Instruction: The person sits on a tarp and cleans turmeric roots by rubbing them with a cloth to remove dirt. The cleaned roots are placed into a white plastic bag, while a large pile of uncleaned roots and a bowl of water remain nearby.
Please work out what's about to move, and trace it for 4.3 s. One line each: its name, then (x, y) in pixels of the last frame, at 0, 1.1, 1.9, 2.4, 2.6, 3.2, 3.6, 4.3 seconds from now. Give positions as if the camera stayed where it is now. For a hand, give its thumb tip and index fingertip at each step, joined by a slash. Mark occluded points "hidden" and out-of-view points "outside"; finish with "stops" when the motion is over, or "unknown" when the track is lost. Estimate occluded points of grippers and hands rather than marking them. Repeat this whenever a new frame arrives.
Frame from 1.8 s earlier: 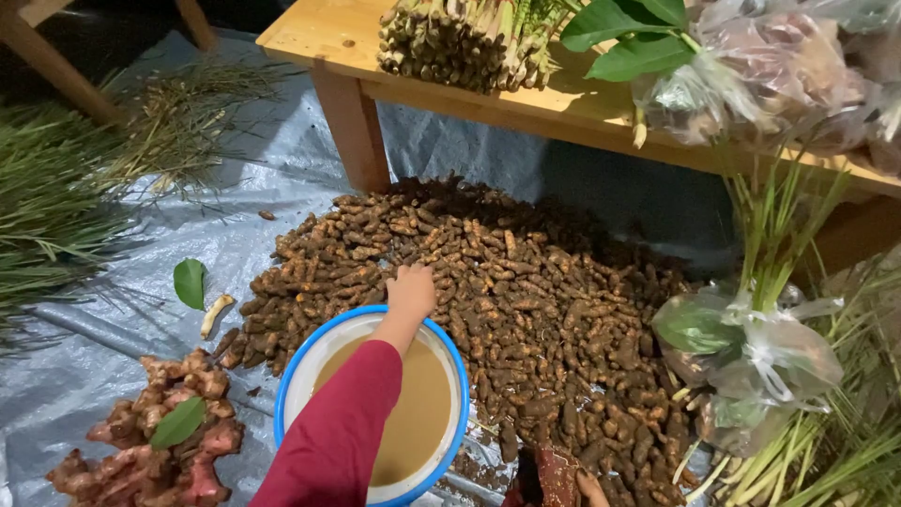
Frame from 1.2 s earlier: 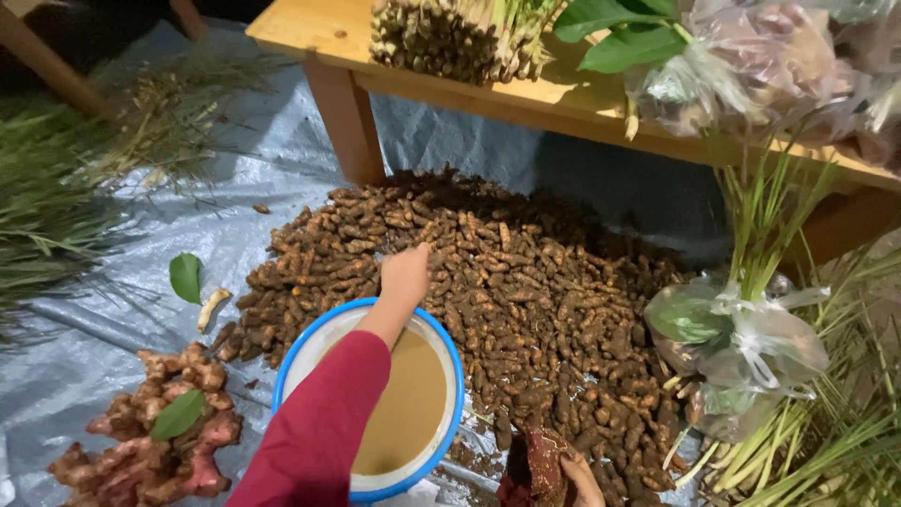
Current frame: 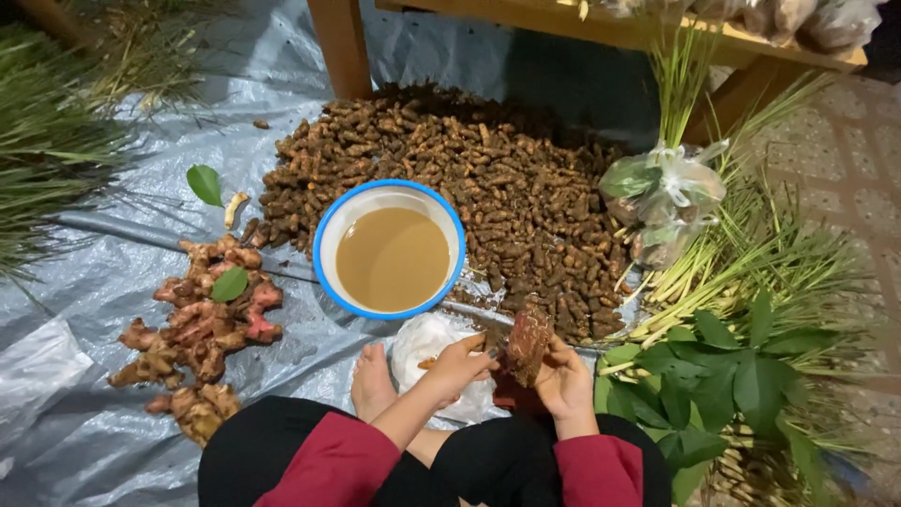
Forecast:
dark red cloth: (525, 358) (514, 362) (523, 370) (518, 371) (515, 368) (517, 380) (520, 368) (517, 384)
curved turmeric root: (487, 342) (500, 348) (493, 347) (505, 349) (499, 345) (502, 351) (501, 346) (501, 355)
left hand: (496, 351)/(488, 336) (497, 362)/(501, 350) (491, 360)/(491, 349) (490, 356)/(494, 345) (486, 348)/(485, 342) (491, 359)/(494, 351) (491, 352)/(497, 341) (494, 357)/(501, 348)
right hand: (550, 355)/(545, 331) (521, 351)/(527, 321) (507, 357)/(501, 353) (528, 345)/(525, 346) (526, 345)/(525, 336) (526, 352)/(520, 351) (534, 353)/(537, 339) (518, 359)/(515, 353)

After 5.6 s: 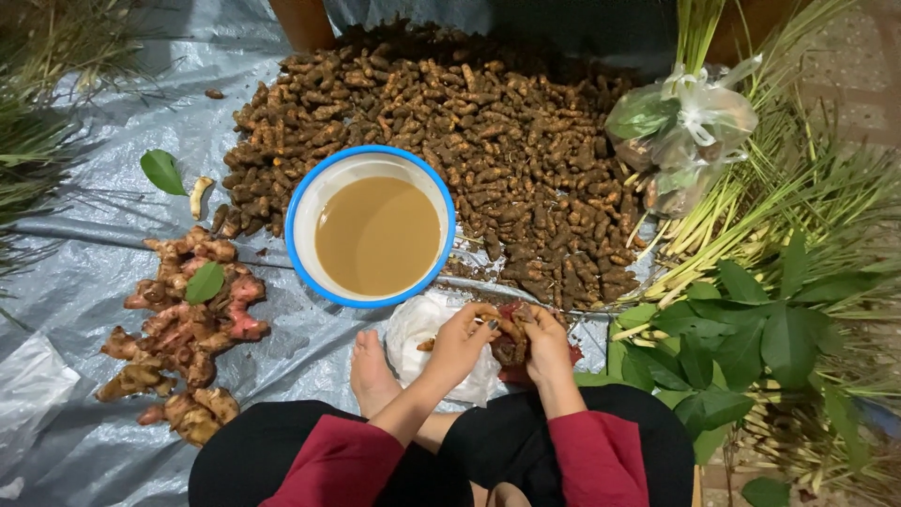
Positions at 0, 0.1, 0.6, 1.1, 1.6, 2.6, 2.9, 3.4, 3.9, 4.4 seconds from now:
dark red cloth: (514, 346) (514, 349) (516, 345) (510, 347) (509, 356) (526, 347) (531, 348) (533, 351) (523, 340) (517, 340)
curved turmeric root: (505, 327) (505, 323) (493, 310) (487, 319) (486, 321) (482, 325) (481, 329) (481, 327) (475, 323) (485, 312)
left hand: (491, 322)/(496, 312) (487, 318)/(491, 310) (476, 307)/(475, 303) (481, 310)/(476, 318) (482, 321)/(480, 318) (478, 321)/(472, 331) (476, 321)/(472, 331) (480, 323)/(477, 332) (467, 307)/(467, 314) (479, 324)/(473, 314)
right hand: (517, 318)/(519, 311) (520, 316)/(524, 308) (523, 322)/(523, 302) (507, 327)/(508, 303) (503, 329)/(497, 320) (492, 338)/(494, 338) (495, 335)/(487, 332) (496, 331)/(486, 328) (551, 315)/(552, 304) (546, 319)/(548, 307)

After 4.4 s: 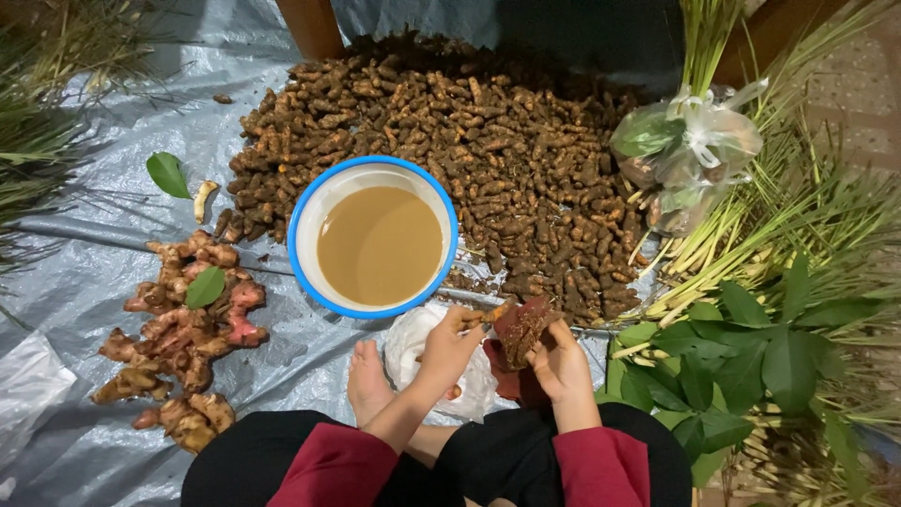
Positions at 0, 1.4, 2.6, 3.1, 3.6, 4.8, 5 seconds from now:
curved turmeric root: (490, 315) (498, 343) (491, 339) (497, 349) (497, 342) (500, 343) (505, 332)
left hand: (484, 327)/(478, 317) (492, 350)/(487, 344) (498, 347)/(494, 342) (505, 356)/(501, 350) (509, 353)/(502, 348) (494, 353)/(494, 346) (499, 343)/(497, 338)
right hand: (550, 325)/(551, 313) (506, 331)/(508, 323) (520, 334)/(524, 327) (530, 329)/(526, 326) (527, 325)/(523, 320) (535, 324)/(533, 323) (534, 321)/(524, 321)

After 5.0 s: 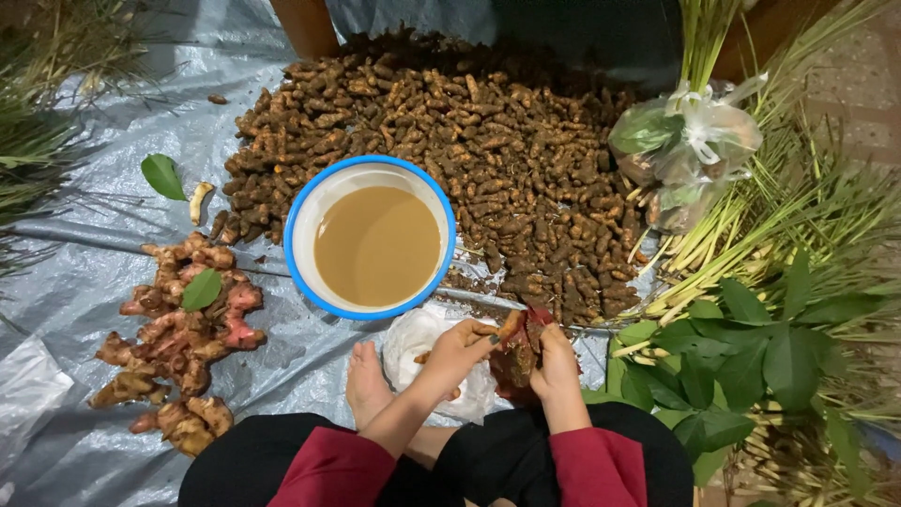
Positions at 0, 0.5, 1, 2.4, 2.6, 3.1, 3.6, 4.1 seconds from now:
left hand: (498, 339)/(497, 334) (492, 337)/(490, 321) (495, 347)/(500, 332) (481, 321)/(488, 321) (482, 318)/(489, 328) (492, 331)/(483, 320) (487, 344)/(490, 328) (491, 339)/(484, 322)
right hand: (533, 317)/(524, 317) (528, 312)/(524, 319) (512, 322)/(517, 325) (533, 314)/(524, 318) (531, 309)/(519, 322) (497, 328)/(501, 329) (505, 340)/(507, 340) (525, 335)/(525, 321)

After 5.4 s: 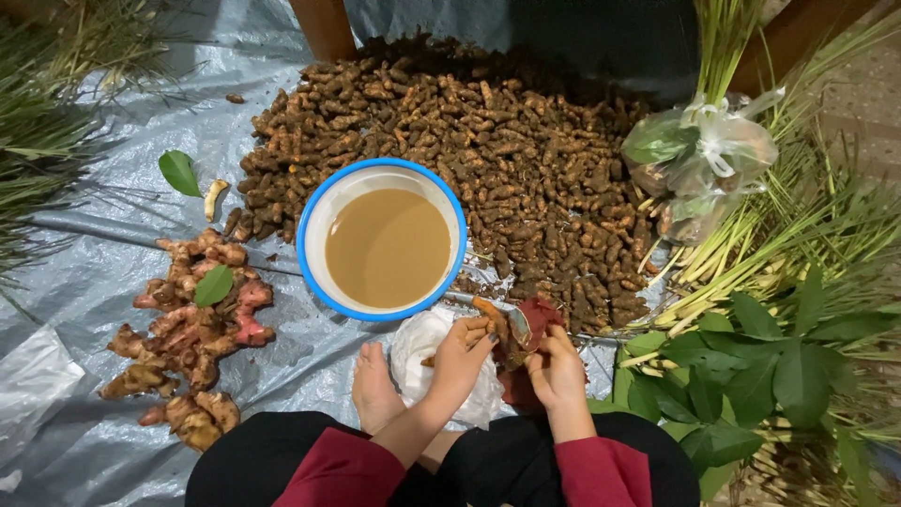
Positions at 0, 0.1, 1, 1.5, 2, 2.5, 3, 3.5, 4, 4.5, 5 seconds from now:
curved turmeric root: (491, 317) (492, 316) (515, 329) (496, 336) (501, 349) (508, 348) (491, 359) (514, 364) (506, 333) (495, 345) (506, 336)
left hand: (494, 337)/(486, 322) (494, 337)/(486, 324) (499, 349)/(498, 346) (495, 328)/(491, 361) (494, 335)/(497, 363) (493, 331)/(497, 361) (482, 332)/(486, 364) (502, 348)/(499, 371) (498, 352)/(498, 347) (500, 358)/(492, 358) (497, 348)/(500, 337)
right hand: (535, 342)/(538, 321) (527, 334)/(533, 319) (522, 337)/(523, 329) (514, 341)/(517, 336) (529, 335)/(527, 336) (539, 322)/(535, 324) (501, 340)/(503, 334) (530, 330)/(527, 330) (539, 332)/(541, 317) (519, 327)/(519, 332) (543, 322)/(539, 326)

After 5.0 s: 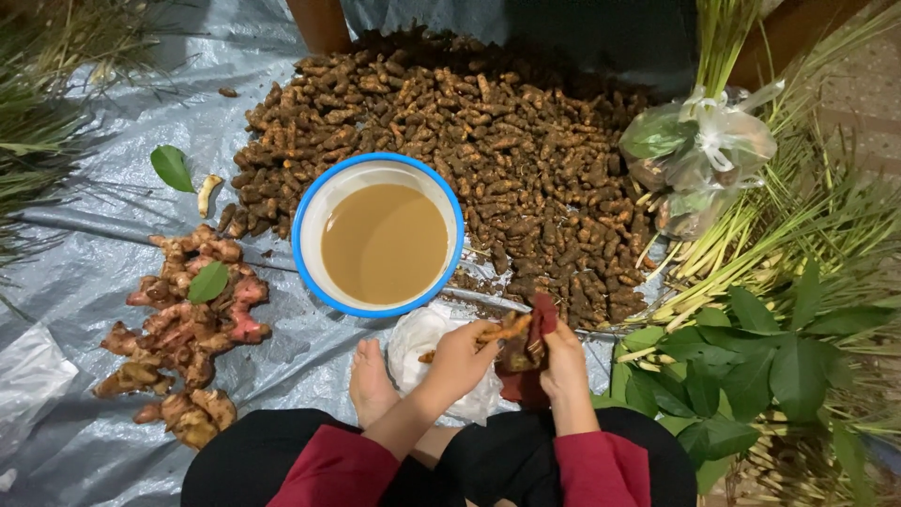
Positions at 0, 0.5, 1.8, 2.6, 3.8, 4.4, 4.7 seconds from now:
dark red cloth: (528, 352) (525, 353) (519, 357) (527, 352) (529, 360) (543, 362) (554, 356)
curved turmeric root: (505, 331) (503, 339) (489, 328) (491, 315) (505, 348) (508, 346) (513, 352)
left hand: (497, 343)/(499, 333) (496, 350)/(496, 337) (494, 337)/(491, 339) (484, 329)/(483, 320) (497, 354)/(496, 353) (500, 355)/(492, 361) (504, 361)/(496, 368)
right hand: (543, 317)/(539, 321) (525, 321)/(520, 319) (518, 330)/(509, 331) (530, 323)/(542, 307) (551, 319)/(543, 322) (574, 346)/(569, 340) (550, 344)/(547, 338)

